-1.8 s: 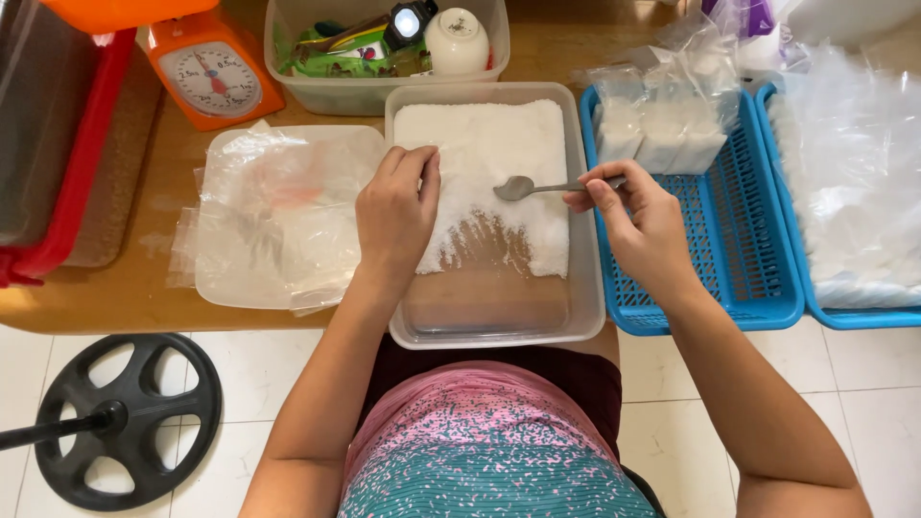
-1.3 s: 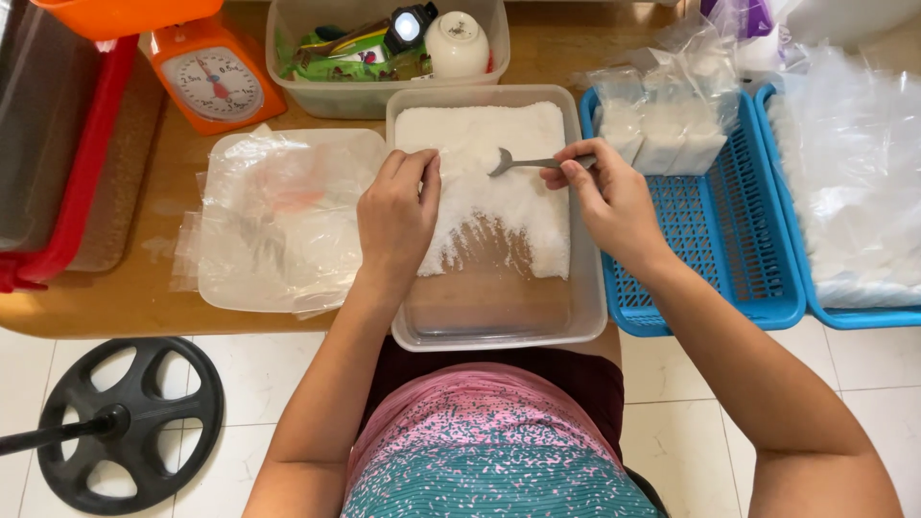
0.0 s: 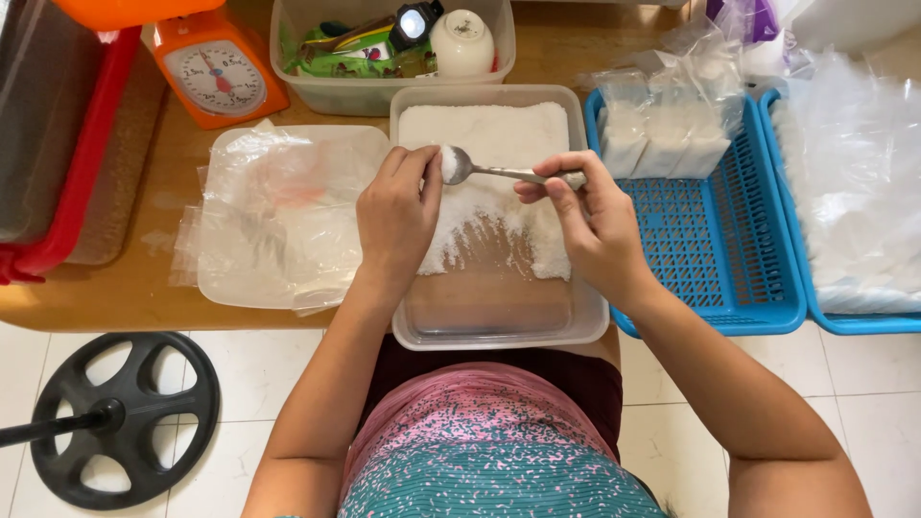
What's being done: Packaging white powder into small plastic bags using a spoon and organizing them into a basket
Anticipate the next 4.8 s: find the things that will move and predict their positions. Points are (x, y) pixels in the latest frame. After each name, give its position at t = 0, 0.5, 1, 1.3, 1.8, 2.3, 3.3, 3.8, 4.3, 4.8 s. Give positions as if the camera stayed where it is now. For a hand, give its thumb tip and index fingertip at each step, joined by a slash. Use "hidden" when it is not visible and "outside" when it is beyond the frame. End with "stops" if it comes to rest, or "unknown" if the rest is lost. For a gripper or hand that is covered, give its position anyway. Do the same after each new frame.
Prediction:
metal spoon: (507, 173) (448, 149) (578, 167) (563, 160) (554, 151) (560, 169) (461, 159) (530, 139) (554, 195) (536, 170)
small clear plastic bag: (442, 167) (407, 156) (443, 163) (446, 165) (446, 165) (444, 166) (420, 159) (434, 156) (445, 167) (445, 168)
left hand: (434, 156)/(436, 153) (392, 137)/(396, 131) (434, 155)/(436, 153) (437, 157)/(439, 154) (437, 158)/(439, 155) (436, 158)/(438, 155) (411, 150)/(413, 144) (422, 149)/(424, 146) (434, 158)/(438, 157) (435, 158)/(439, 156)
right hand: (552, 180)/(538, 172) (481, 164)/(469, 156) (618, 159)/(609, 161) (598, 156)/(589, 156) (602, 145)/(588, 143) (630, 173)/(613, 169) (495, 174)/(484, 163) (583, 137)/(566, 133) (592, 186)/(580, 187) (567, 164)/(555, 163)

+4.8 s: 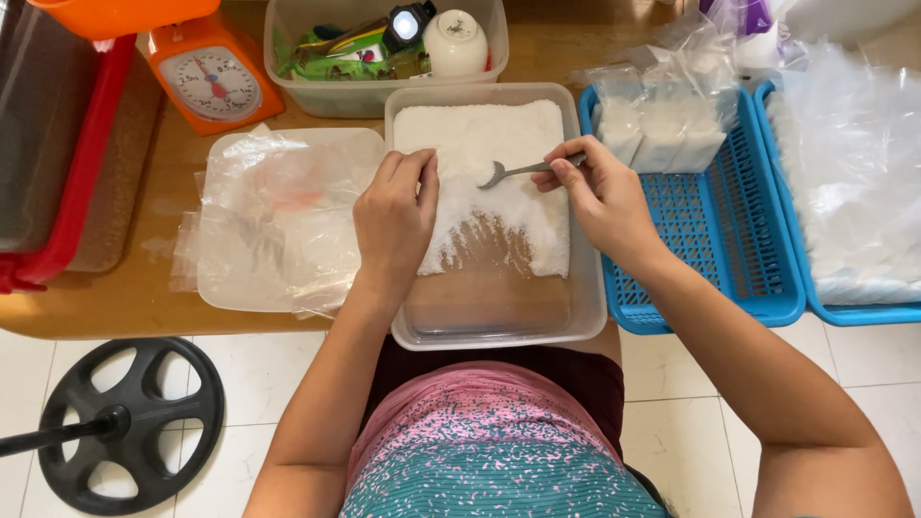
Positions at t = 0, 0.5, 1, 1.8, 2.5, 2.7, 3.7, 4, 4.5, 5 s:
metal spoon: (530, 168) (554, 175) (521, 175) (422, 160) (579, 178) (572, 196) (561, 175) (539, 174) (506, 175) (425, 157)
small clear plastic bag: (439, 168) (439, 168) (438, 168) (395, 161) (436, 166) (436, 167) (436, 167) (437, 166) (435, 169) (396, 162)
left hand: (429, 159)/(433, 157) (429, 160)/(433, 158) (430, 161)/(432, 157) (377, 142)/(380, 136) (425, 158)/(429, 156) (426, 158)/(430, 157) (426, 159)/(430, 157) (426, 160)/(430, 157) (427, 160)/(430, 156) (378, 141)/(383, 137)
right hand: (560, 162)/(549, 161) (613, 177)/(597, 172) (586, 183)/(569, 177) (451, 178)/(441, 171) (616, 170)/(610, 175) (605, 183)/(601, 189) (623, 180)/(608, 177) (611, 183)/(596, 179) (560, 185)/(547, 179) (454, 177)/(446, 168)

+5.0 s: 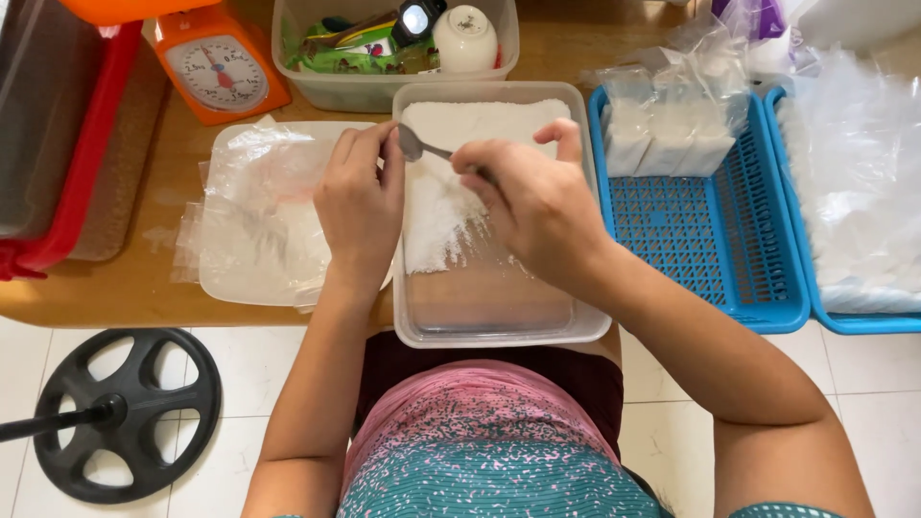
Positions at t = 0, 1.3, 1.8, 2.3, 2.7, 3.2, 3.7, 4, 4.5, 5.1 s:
metal spoon: (439, 151) (507, 211) (547, 206) (526, 195) (492, 181) (516, 172) (528, 257) (488, 226) (505, 220) (536, 203)
small clear plastic bag: (407, 155) (443, 165) (446, 165) (447, 167) (440, 165) (428, 157) (441, 167) stops
left hand: (390, 134)/(394, 130) (435, 157)/(438, 156) (436, 156)/(440, 155) (437, 158)/(441, 155) (430, 154)/(433, 150) (414, 148)/(419, 144) (431, 157)/(435, 156) stops
right hand: (468, 172)/(460, 162) (527, 228)/(518, 219) (608, 228)/(588, 215) (579, 213)/(563, 201) (530, 198)/(519, 182) (556, 194)/(545, 182) (548, 269)/(543, 262) (502, 247)/(494, 233) (529, 246)/(519, 232) (605, 227)/(583, 214)

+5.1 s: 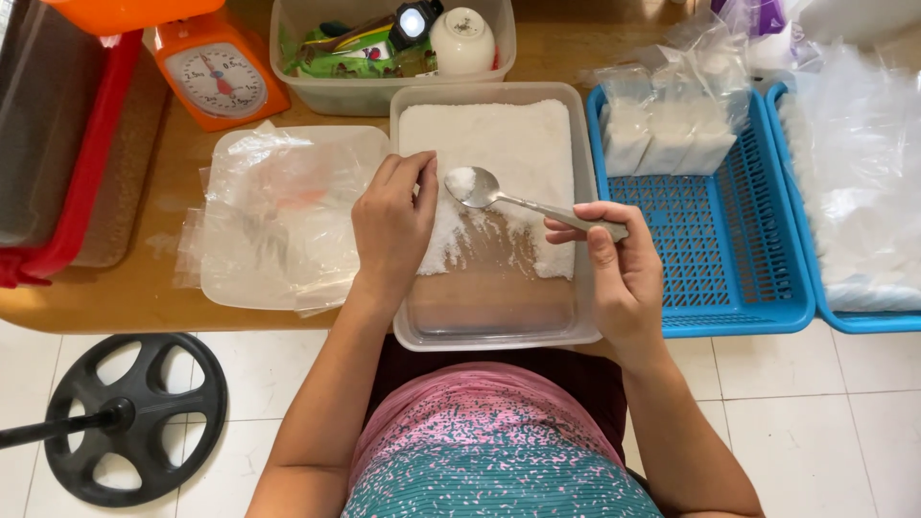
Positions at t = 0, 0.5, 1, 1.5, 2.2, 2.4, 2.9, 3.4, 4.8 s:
metal spoon: (532, 206) (497, 189) (449, 175) (511, 292) (470, 267) (496, 254) (525, 215) (506, 199) (504, 285)
small clear plastic bag: (439, 171) (435, 173) (408, 164) (435, 172) stops
left hand: (429, 162)/(433, 160) (427, 162)/(431, 158) (394, 151)/(398, 144) (426, 163)/(430, 161) stops
right hand: (602, 228)/(580, 216) (542, 206)/(528, 195) (485, 199)/(474, 183) (541, 299)/(527, 290) (488, 286)/(477, 269) (533, 282)/(518, 265) (583, 241)/(565, 227) (555, 220)/(540, 206) (533, 304)/(521, 291)

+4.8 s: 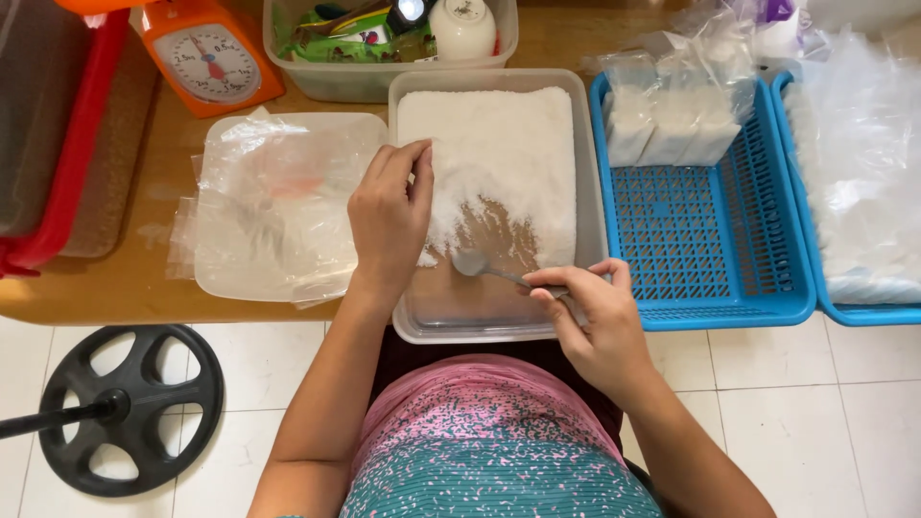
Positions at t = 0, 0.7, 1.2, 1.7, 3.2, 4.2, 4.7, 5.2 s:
metal spoon: (507, 275) (496, 236) (524, 203) (504, 189) (501, 251) (529, 222) (509, 194) (435, 175)
small clear plastic bag: (435, 160) (434, 160) (435, 162) (434, 165) (430, 159) (433, 161) (431, 164) (401, 155)
left hand: (424, 153)/(429, 147) (424, 153)/(429, 148) (425, 154)/(430, 149) (426, 153)/(430, 148) (422, 152)/(426, 146) (422, 154)/(428, 148) (424, 154)/(428, 148) (389, 141)/(395, 135)
right hand: (536, 295)/(524, 282) (528, 264)/(516, 248) (585, 235)/(568, 219) (553, 211)/(540, 196) (528, 277)/(515, 260) (582, 255)/(565, 238) (563, 224)/(549, 209) (466, 204)/(454, 185)

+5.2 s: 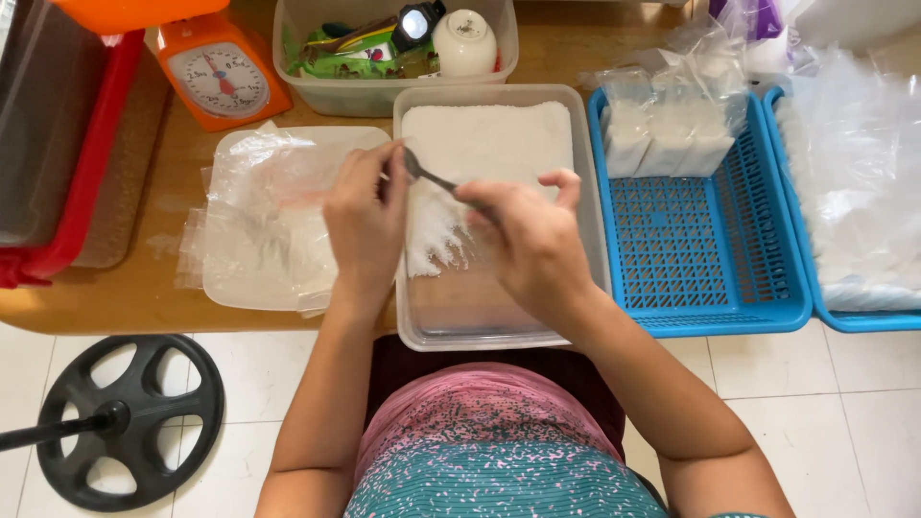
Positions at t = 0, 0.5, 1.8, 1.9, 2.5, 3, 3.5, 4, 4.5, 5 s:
metal spoon: (443, 184) (523, 200) (477, 251) (489, 249) (535, 216) (498, 198) (450, 168) (573, 139) (575, 143) (602, 153)
small clear plastic bag: (409, 165) (424, 165) (437, 172) (438, 172) (438, 174) (437, 176) (395, 159) (396, 168) (371, 148) (413, 113)
left hand: (398, 152)/(403, 146) (410, 155)/(416, 152) (428, 164)/(434, 159) (429, 164)/(434, 159) (429, 167)/(435, 161) (429, 166)/(433, 161) (373, 139)/(381, 139) (380, 137)/(376, 144) (343, 94)/(355, 103) outside/(350, 14)
right hand: (472, 212)/(461, 194) (552, 234)/(549, 215) (493, 277)/(485, 258) (512, 279)/(503, 259) (580, 250)/(566, 231) (537, 222)/(526, 205) (520, 184)/(497, 174) (608, 143)/(599, 140) (610, 161)/(595, 123) (437, 242)/(446, 147)

